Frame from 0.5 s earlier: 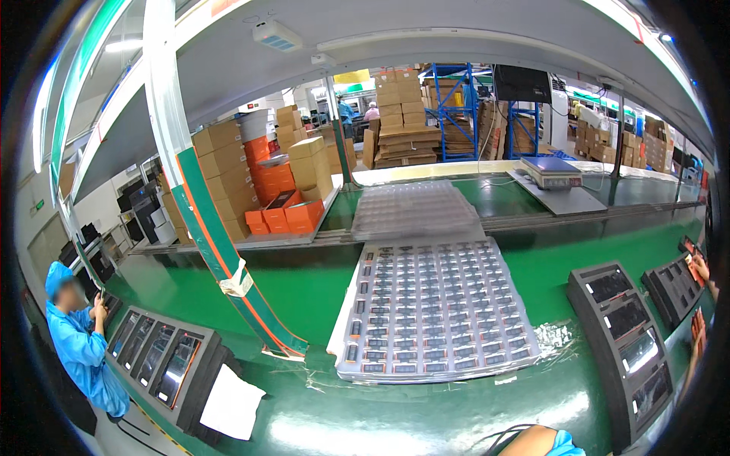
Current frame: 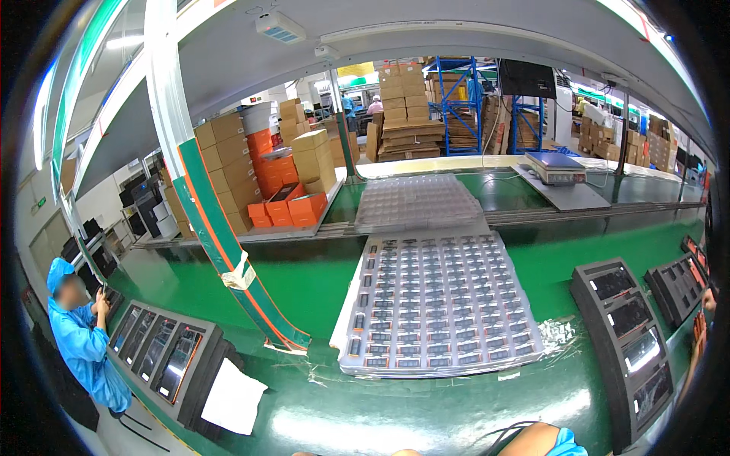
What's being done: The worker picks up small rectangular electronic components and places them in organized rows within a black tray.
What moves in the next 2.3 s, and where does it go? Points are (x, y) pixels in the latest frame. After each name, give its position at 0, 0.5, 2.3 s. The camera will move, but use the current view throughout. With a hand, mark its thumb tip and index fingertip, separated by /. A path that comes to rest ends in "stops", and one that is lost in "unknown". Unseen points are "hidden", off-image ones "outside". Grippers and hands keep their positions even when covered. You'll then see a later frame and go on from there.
left hand: outside outside (210, 407)/(179, 387)

